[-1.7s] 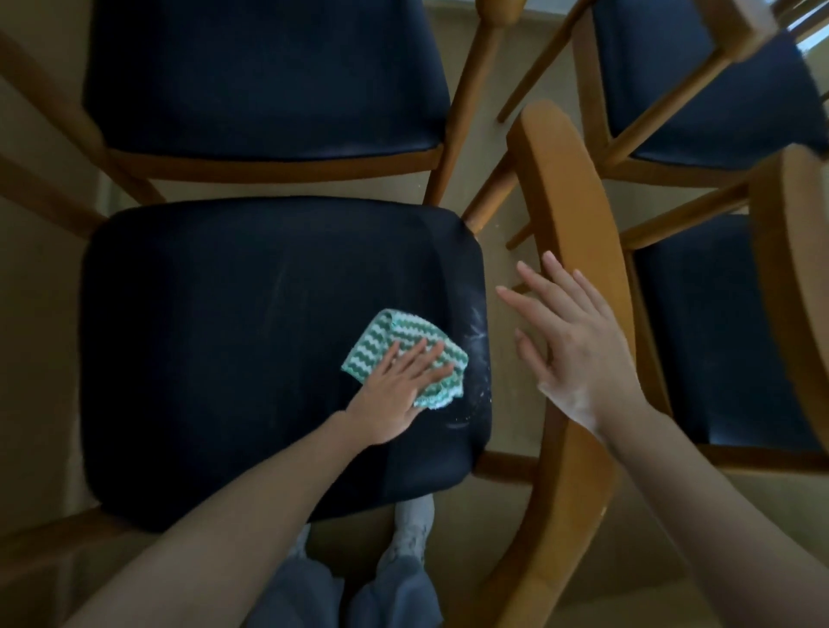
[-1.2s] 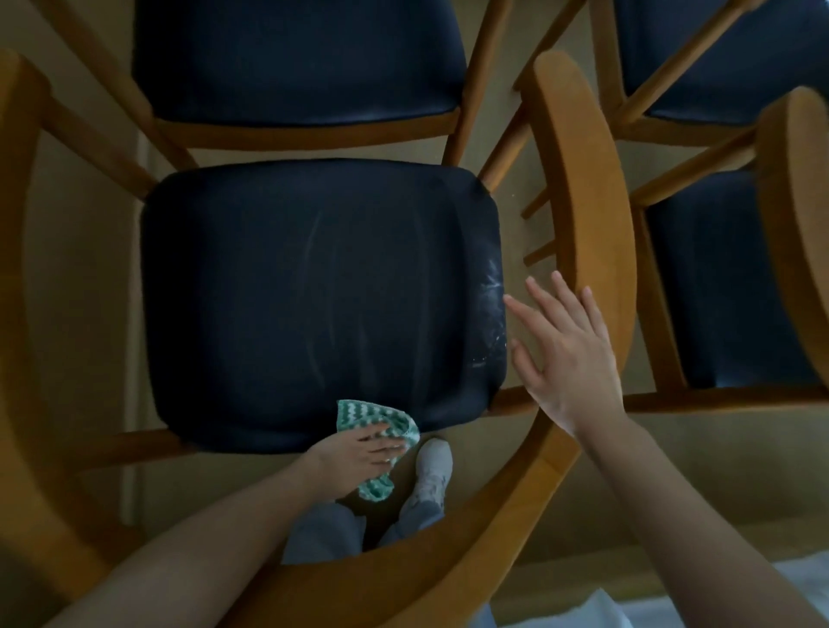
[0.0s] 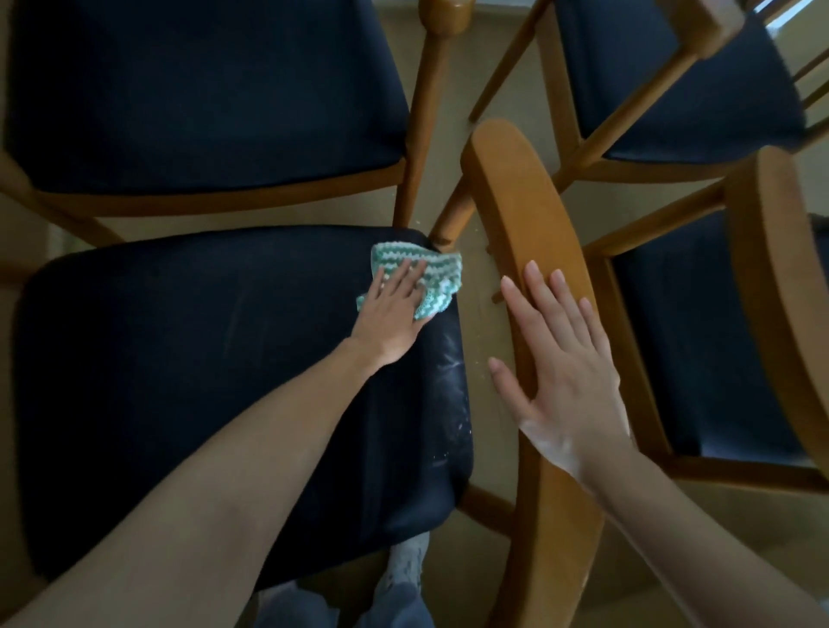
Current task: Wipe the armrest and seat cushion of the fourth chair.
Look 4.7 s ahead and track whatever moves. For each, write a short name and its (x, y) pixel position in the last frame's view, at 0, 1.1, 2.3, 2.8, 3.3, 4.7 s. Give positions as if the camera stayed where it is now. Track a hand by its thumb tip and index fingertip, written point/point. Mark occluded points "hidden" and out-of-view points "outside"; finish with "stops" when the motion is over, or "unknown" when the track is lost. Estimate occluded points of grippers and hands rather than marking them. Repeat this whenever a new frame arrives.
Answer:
green and white striped rag: (412, 277) (435, 450) (447, 358) (412, 488) (360, 545) (435, 274)
left hand: (432, 308)/(427, 270) (439, 424)/(452, 412) (471, 403)/(481, 367) (422, 545)/(451, 504) (371, 603)/(382, 566) (458, 309)/(465, 289)
right hand: (488, 351)/(508, 273) (506, 451)/(516, 364) (484, 452)/(529, 373) (468, 550)/(522, 479) (480, 548)/(517, 452) (490, 399)/(531, 319)

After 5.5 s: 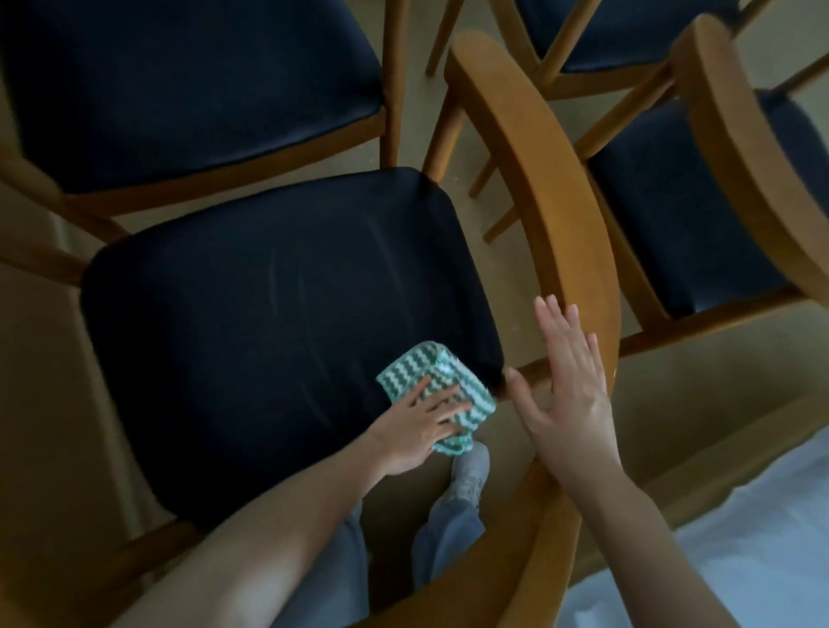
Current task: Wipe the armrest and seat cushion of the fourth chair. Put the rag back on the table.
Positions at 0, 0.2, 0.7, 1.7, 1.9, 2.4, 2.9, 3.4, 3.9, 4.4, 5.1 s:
green and white striped rag: (438, 394) (394, 458) (337, 263) (345, 466) (348, 475) (362, 467) (345, 478) (355, 564) (690, 416) outside outside
left hand: (437, 437)/(465, 418) (377, 495)/(401, 483) (321, 265)/(324, 242) (352, 505)/(391, 468) (362, 513)/(391, 475) (350, 472)/(359, 452) (321, 515)/(329, 482) outside/(159, 473) (326, 496)/(289, 386) outside/(815, 202) outside
right hand: (504, 367)/(535, 296) (491, 396)/(518, 327) (451, 385)/(467, 313) (430, 405)/(438, 332) (436, 412)/(446, 339) (430, 425)/(442, 339) (350, 545)/(362, 412) (418, 559)/(379, 459) (775, 391)/(722, 321) outside outside

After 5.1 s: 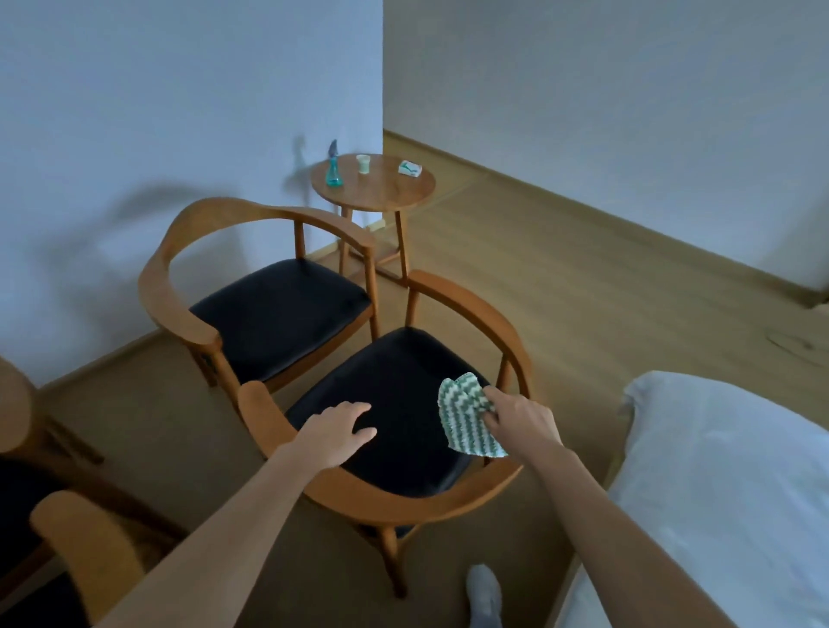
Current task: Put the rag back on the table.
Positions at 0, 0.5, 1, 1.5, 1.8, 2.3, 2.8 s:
green and white striped rag: (469, 417) (511, 328) (518, 300) (538, 244) (527, 217) (470, 170) (419, 156)
left hand: (375, 425)/(371, 400) (444, 349)/(429, 337) (459, 312)/(444, 303) (501, 259)/(483, 257) (495, 226)/(478, 226) (443, 176)/(429, 175) (403, 163)/(389, 166)
right hand: (484, 405)/(484, 397) (524, 313)/(516, 311) (530, 286)/(523, 283) (544, 232)/(533, 231) (532, 206)/(523, 207) (473, 160)/(466, 162) (421, 149)/(416, 152)

